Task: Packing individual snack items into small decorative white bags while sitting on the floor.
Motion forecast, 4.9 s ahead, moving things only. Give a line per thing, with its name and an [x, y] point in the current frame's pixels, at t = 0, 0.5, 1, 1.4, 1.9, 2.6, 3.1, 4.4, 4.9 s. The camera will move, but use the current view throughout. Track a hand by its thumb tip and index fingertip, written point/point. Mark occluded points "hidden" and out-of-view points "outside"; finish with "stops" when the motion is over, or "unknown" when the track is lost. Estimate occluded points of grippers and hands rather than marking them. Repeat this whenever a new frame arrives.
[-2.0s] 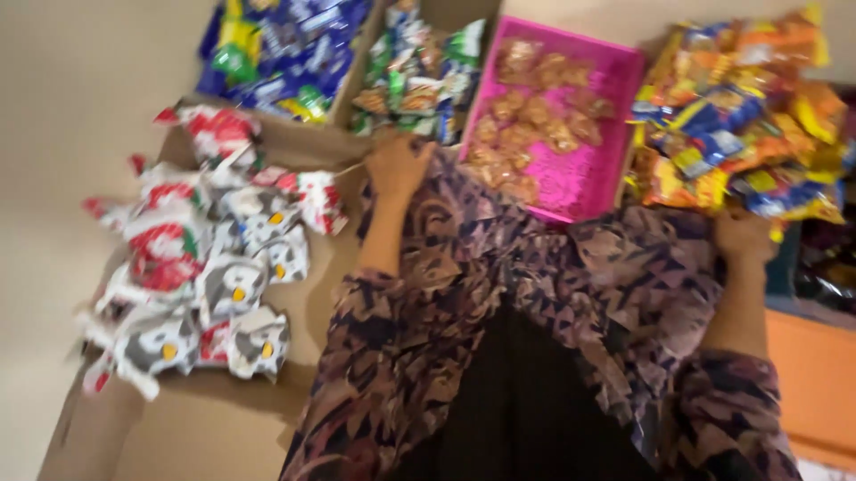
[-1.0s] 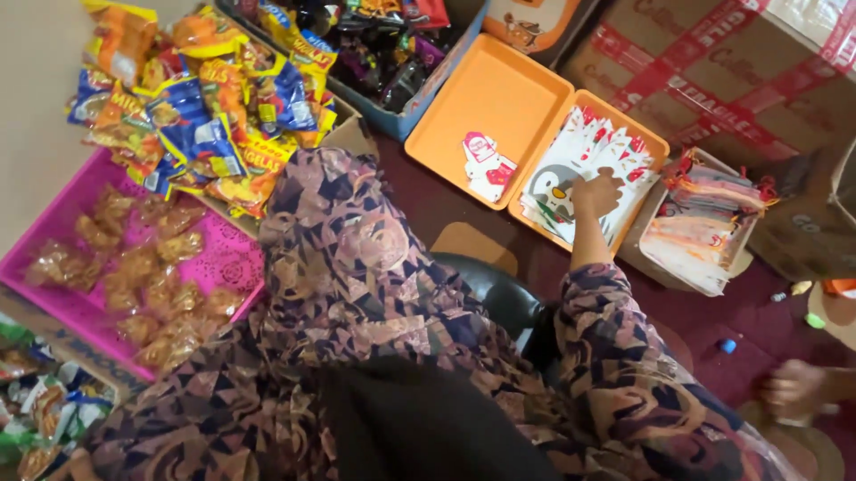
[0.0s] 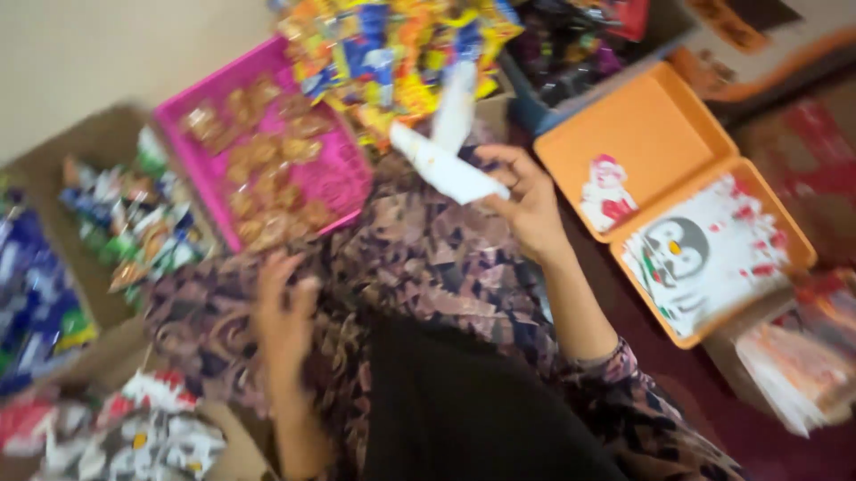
white penguin gift bag: [452, 166] [320, 288] [311, 283] [321, 308] [308, 311] [333, 297] [305, 286] [246, 211] [243, 200]
left hand: [306, 281]/[292, 260] [313, 297]/[312, 277] [283, 291]/[272, 297] [299, 300]/[302, 290] [284, 318]/[296, 332] [347, 319]/[325, 306] [297, 319]/[302, 320] [224, 250]/[208, 215] [225, 221]/[217, 189]
right hand: [480, 202]/[486, 153] [359, 268]/[353, 267] [323, 280]/[346, 292] [320, 304]/[319, 305] [339, 293]/[332, 289] [359, 297]/[354, 283] [339, 283]/[337, 286] [291, 168]/[277, 161] [305, 147]/[293, 119]

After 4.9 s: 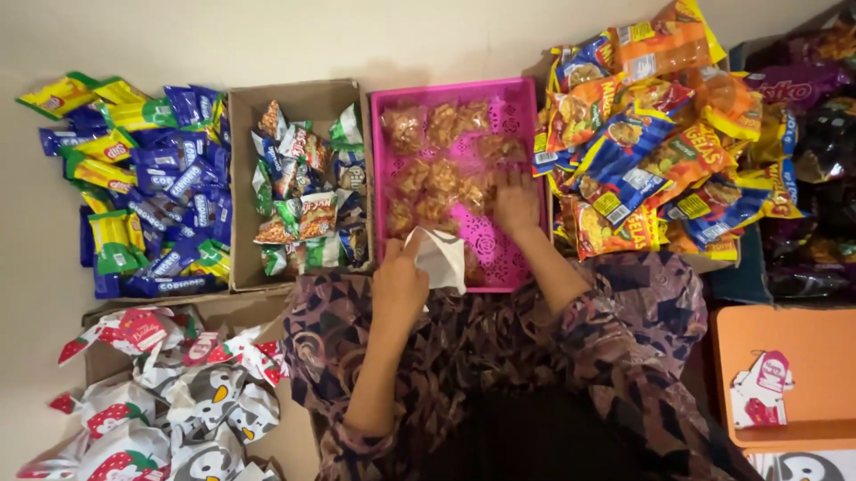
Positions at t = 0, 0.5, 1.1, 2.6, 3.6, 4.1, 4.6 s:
white penguin gift bag: [439, 258] [456, 263] [481, 278] [430, 282] [302, 271] [363, 324] [371, 313]
clear packet of brown crackers: [475, 191] [499, 232] [571, 320] hidden [292, 278] hidden hidden
small blue and white snack packet: hidden hidden hidden hidden [348, 171] [388, 310] [397, 310]
left hand: [416, 274]/[420, 235] [432, 274]/[435, 247] [457, 288]/[459, 259] [396, 307]/[399, 269] [291, 304]/[257, 265] [384, 340]/[373, 290] [396, 341]/[396, 292]
right hand: [492, 202]/[496, 172] [498, 238]/[502, 223] [528, 352]/[538, 283] [408, 307]/[402, 294] [361, 184]/[362, 165] [395, 305]/[389, 293] [421, 298]/[413, 294]

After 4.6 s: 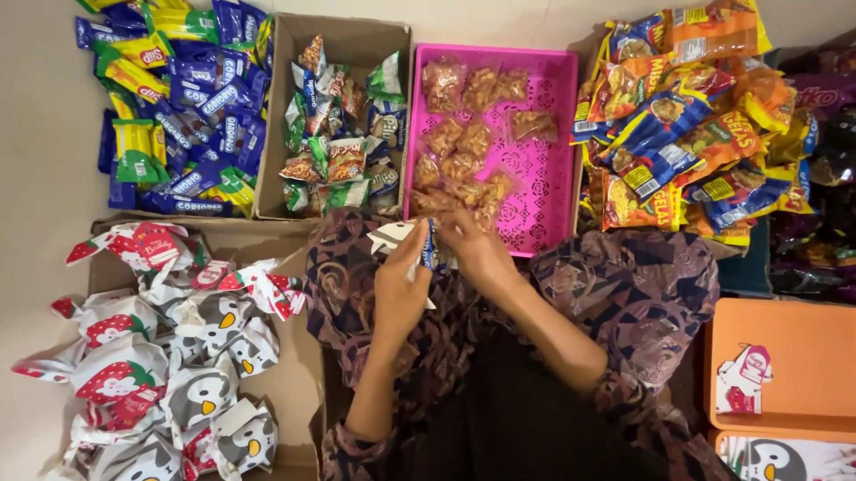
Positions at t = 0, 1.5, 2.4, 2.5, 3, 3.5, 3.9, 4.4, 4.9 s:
white penguin gift bag: [401, 244] [400, 217] [351, 220] [335, 206] [234, 156] [241, 148] [324, 196] [473, 318] [490, 331]
small blue and white snack packet: [427, 246] [422, 230] [326, 191] [313, 186] [239, 157] [252, 151] hidden hidden hidden
dark blue cookie packet: hidden hidden hidden hidden hidden [130, 165] [306, 204] [489, 319] [523, 343]
left hand: [425, 272]/[433, 223] [406, 233]/[383, 194] [349, 230]/[355, 217] [346, 221]/[350, 213] [219, 152]/[210, 145] [140, 165]/[133, 164] [331, 226]/[311, 198] [494, 344]/[480, 314] [492, 345]/[494, 319]
right hand: [448, 241]/[440, 237] [431, 244]/[433, 217] [367, 223]/[378, 206] [357, 217]/[367, 205] [247, 125]/[268, 146] [262, 122]/[275, 144] [347, 196]/[352, 194] [504, 327]/[503, 316] [537, 354]/[538, 346]

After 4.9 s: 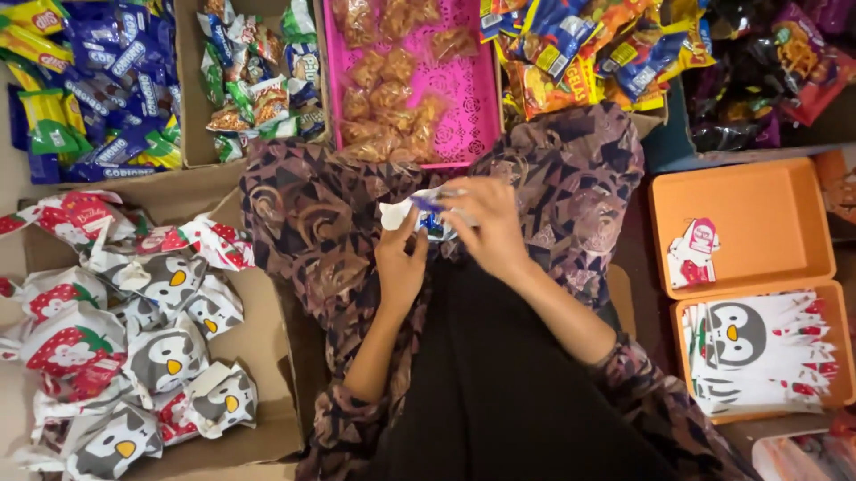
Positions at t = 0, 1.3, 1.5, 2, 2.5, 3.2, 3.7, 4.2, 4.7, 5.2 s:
white penguin gift bag: [415, 220] [438, 219] [447, 218] [468, 223] [495, 227] [591, 251] [582, 252] [519, 250] [510, 250] [511, 253]
dark blue cookie packet: [431, 204] [439, 212] [448, 211] hidden hidden hidden hidden hidden hidden hidden
pink and white gift tag: [700, 237] [700, 237] [700, 237] [700, 237] [700, 237] [693, 241] [720, 232] [589, 216] [589, 248] [580, 241]
left hand: [421, 236]/[415, 206] [425, 211]/[414, 164] [427, 213]/[428, 170] [482, 222]/[467, 172] [479, 212]/[479, 223] [583, 247]/[579, 250] [574, 242]/[567, 254] [521, 234]/[520, 229] [509, 234]/[509, 234] [517, 240]/[517, 239]
right hand: [445, 213]/[445, 204] [479, 216]/[468, 202] [480, 209]/[475, 198] [477, 209]/[473, 204] [676, 173]/[682, 165] [715, 250]/[741, 241] [758, 236]/[762, 231] [625, 214]/[620, 182] [600, 232]/[605, 222] [586, 229]/[595, 224]

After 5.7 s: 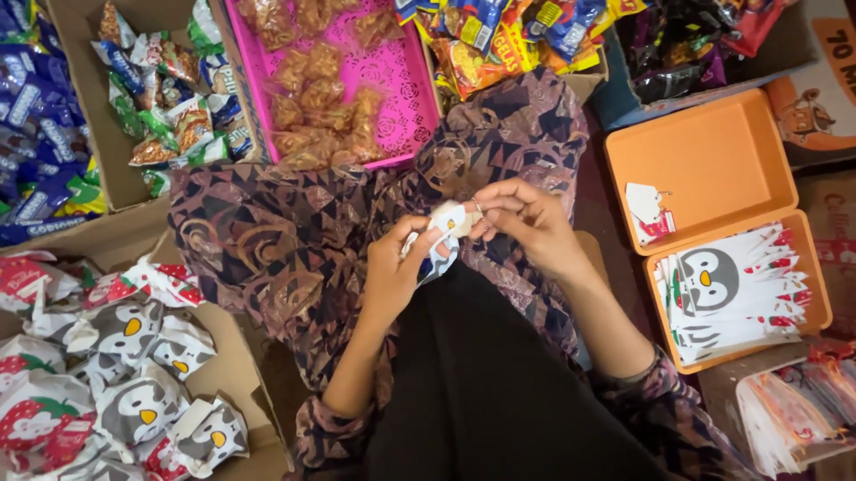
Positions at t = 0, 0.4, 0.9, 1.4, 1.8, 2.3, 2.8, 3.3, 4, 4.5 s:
white penguin gift bag: [439, 247] [422, 257] [407, 242] [414, 252] [422, 246] [422, 247] [426, 250] [422, 243] [419, 218] [435, 222]
pink and white gift tag: [464, 216] [444, 202] [441, 200] [436, 196] hidden hidden hidden hidden hidden hidden
left hand: [439, 233]/[442, 232] [430, 239]/[430, 241] [417, 228]/[415, 226] [408, 231]/[419, 214] [425, 232]/[421, 228] [412, 235]/[393, 186] [428, 243]/[376, 172] [409, 233]/[406, 236] [393, 238]/[388, 248] [445, 224]/[428, 186]
right hand: [490, 214]/[480, 195] [445, 237]/[434, 211] [433, 229]/[432, 201] [430, 238]/[425, 230] [437, 224]/[438, 225] [434, 231]/[432, 224] [418, 232]/[415, 221] [428, 227]/[428, 237] [447, 180]/[444, 169] [450, 182]/[442, 174]

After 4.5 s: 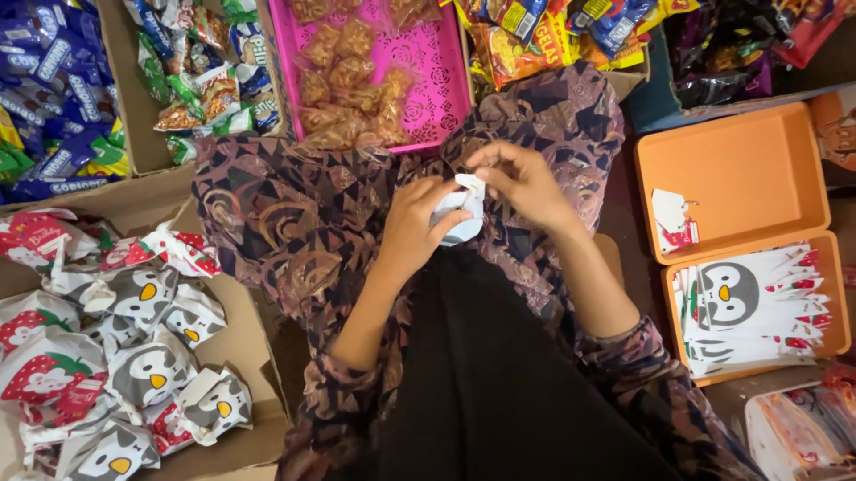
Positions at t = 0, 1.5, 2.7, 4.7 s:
left hand: [472, 216]/[458, 176] [431, 219]/[437, 212] [460, 280]/[430, 190] [184, 323]/[100, 334]
right hand: [479, 173]/[471, 165] [452, 199]/[443, 204] [468, 155]/[470, 141] [577, 57]/[586, 67]

